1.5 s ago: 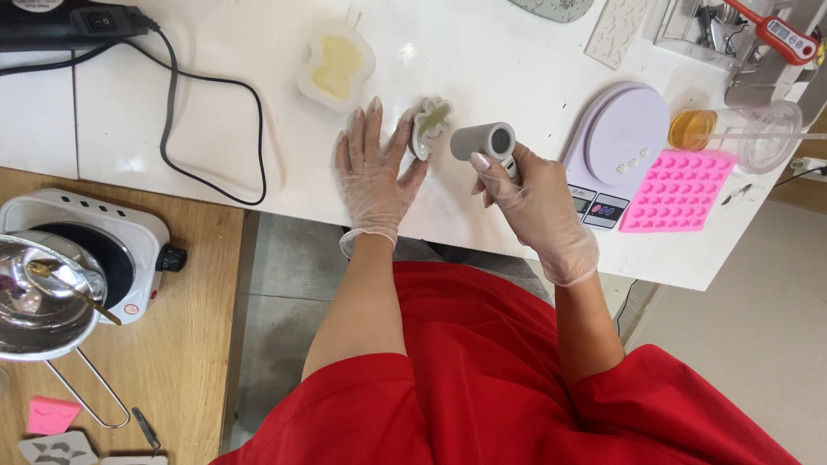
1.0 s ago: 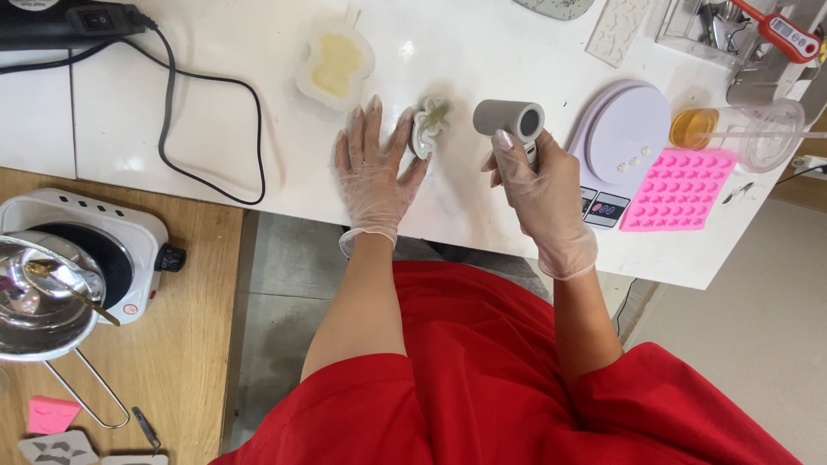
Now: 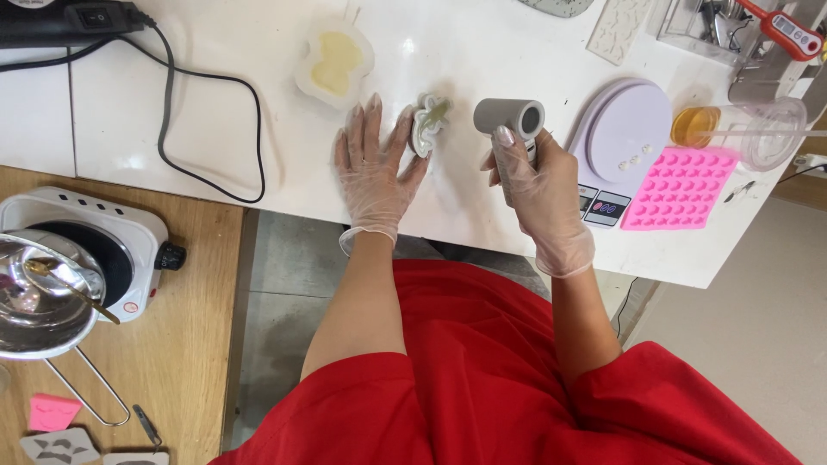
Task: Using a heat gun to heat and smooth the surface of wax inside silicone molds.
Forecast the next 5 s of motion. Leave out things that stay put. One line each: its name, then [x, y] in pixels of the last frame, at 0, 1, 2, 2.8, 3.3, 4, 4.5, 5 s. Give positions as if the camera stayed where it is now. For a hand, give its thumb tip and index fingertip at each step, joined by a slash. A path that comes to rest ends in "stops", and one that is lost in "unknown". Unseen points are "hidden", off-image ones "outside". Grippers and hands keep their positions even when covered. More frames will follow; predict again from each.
gray handheld mini heat gun: [513, 124] [530, 112] [512, 122] [500, 129] [509, 127] [515, 122] [513, 118] [512, 126]
right hand: [502, 131]/[497, 149] [519, 115]/[509, 133] [503, 126]/[495, 148] [491, 134]/[485, 155] [502, 131]/[496, 150] [504, 129]/[497, 144] [488, 133]/[491, 144] [492, 135]/[497, 144]

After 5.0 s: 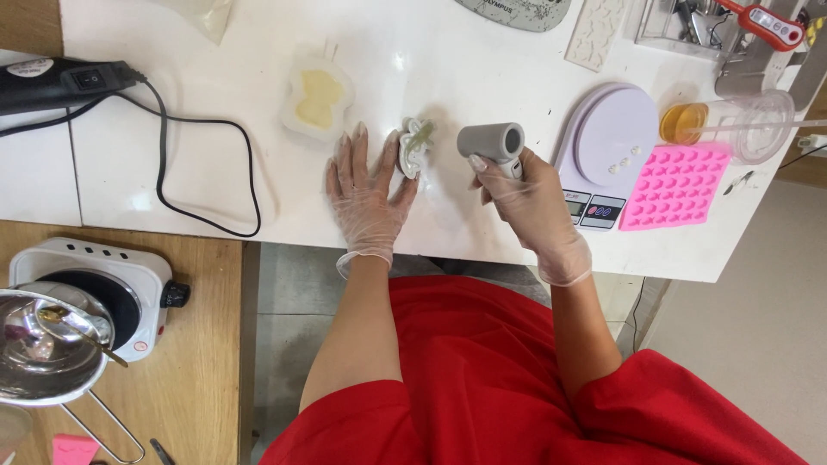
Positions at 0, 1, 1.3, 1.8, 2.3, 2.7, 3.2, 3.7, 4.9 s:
gray handheld mini heat gun: [496, 146] [492, 148] [502, 128] [562, 59] [546, 54] [568, 58] [531, 41] [503, 54] [565, 56]
left hand: [419, 170]/[397, 133] [417, 167]/[396, 132] [415, 163]/[393, 125] [400, 146]/[348, 95] [322, 47]/[305, 24] [316, 17]/outside [360, 78]/[366, 42] [334, 111]/[342, 92] [352, 106]/[364, 89]
right hand: [477, 156]/[483, 164] [473, 163]/[481, 167] [480, 150]/[484, 151] [545, 80]/[527, 92] [528, 78]/[509, 78] [546, 80]/[527, 90] [502, 91]/[500, 68] [486, 100]/[489, 60] [540, 111]/[532, 82]

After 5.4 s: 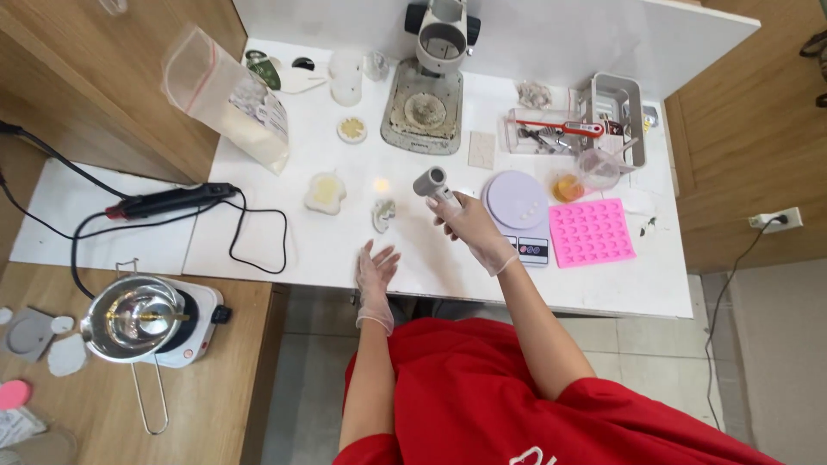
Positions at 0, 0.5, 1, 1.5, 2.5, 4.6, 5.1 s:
gray handheld mini heat gun: [435, 187] [436, 187] [422, 190] [424, 243] [437, 215] [473, 175] [469, 181]
left hand: [359, 249]/[368, 243] [364, 255]/[373, 247] [392, 259]/[349, 242] [404, 246]/[374, 214] [406, 240]/[381, 216] unknown
right hand: [431, 204]/[436, 210] [440, 191]/[434, 207] [429, 196]/[423, 206] [411, 268]/[420, 255] [420, 229]/[433, 224] [472, 194]/[474, 191] [466, 196]/[467, 190]

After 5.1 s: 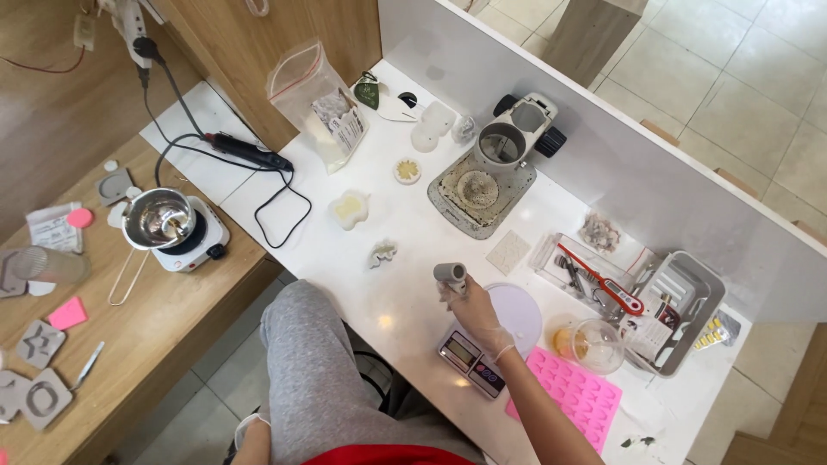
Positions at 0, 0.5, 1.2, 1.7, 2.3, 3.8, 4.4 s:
gray handheld mini heat gun: [451, 276] [436, 277] [407, 278] [409, 277] [418, 291] [419, 273] [420, 264]
right hand: [436, 287]/[447, 282] [418, 285]/[430, 281] [387, 283]/[396, 287] [392, 286]/[400, 291] [400, 290]/[404, 298] [400, 277]/[409, 285] [403, 269]/[411, 275]

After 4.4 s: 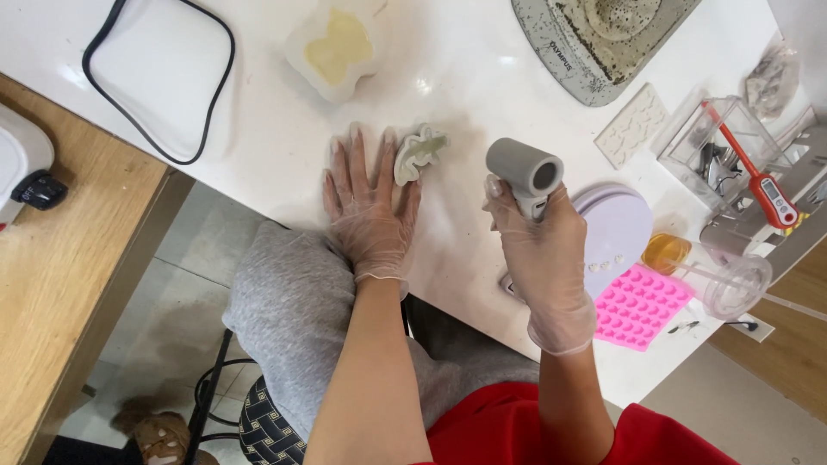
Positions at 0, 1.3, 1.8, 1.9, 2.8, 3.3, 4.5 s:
gray handheld mini heat gun: [526, 174] [506, 154] [490, 158] [477, 166] [493, 145] [483, 148] [470, 183]
right hand: [488, 183]/[500, 193] [476, 165]/[484, 174] [465, 170]/[475, 178] [453, 177]/[466, 184] [463, 155]/[471, 162] [453, 161]/[466, 169] [443, 192]/[455, 198]

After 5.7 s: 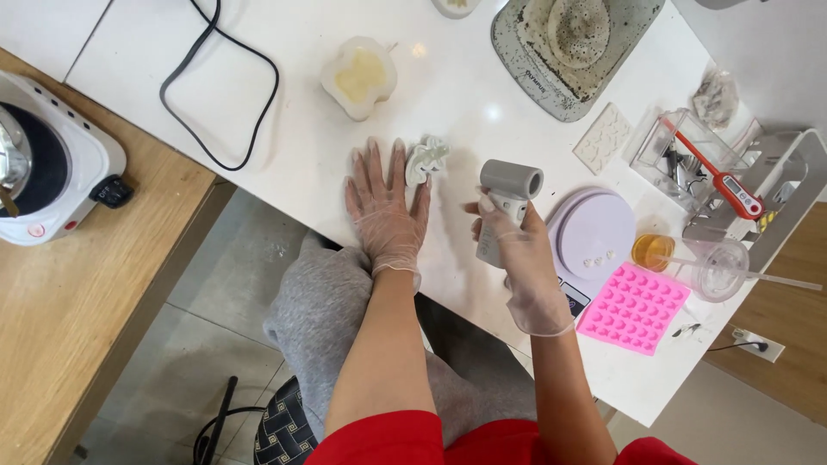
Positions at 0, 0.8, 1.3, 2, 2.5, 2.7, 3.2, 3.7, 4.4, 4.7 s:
gray handheld mini heat gun: [507, 196] [496, 189] [479, 191] [489, 189] [487, 192] [487, 189] [502, 184] [489, 178] [513, 176] [551, 208]
right hand: [480, 206]/[487, 192] [519, 181]/[475, 186] [496, 183]/[463, 193] [515, 173]/[474, 195] [513, 173]/[464, 202] [525, 176]/[465, 190] [556, 169]/[478, 196] [530, 156]/[465, 191] [575, 155]/[489, 192] [593, 197]/[520, 221]

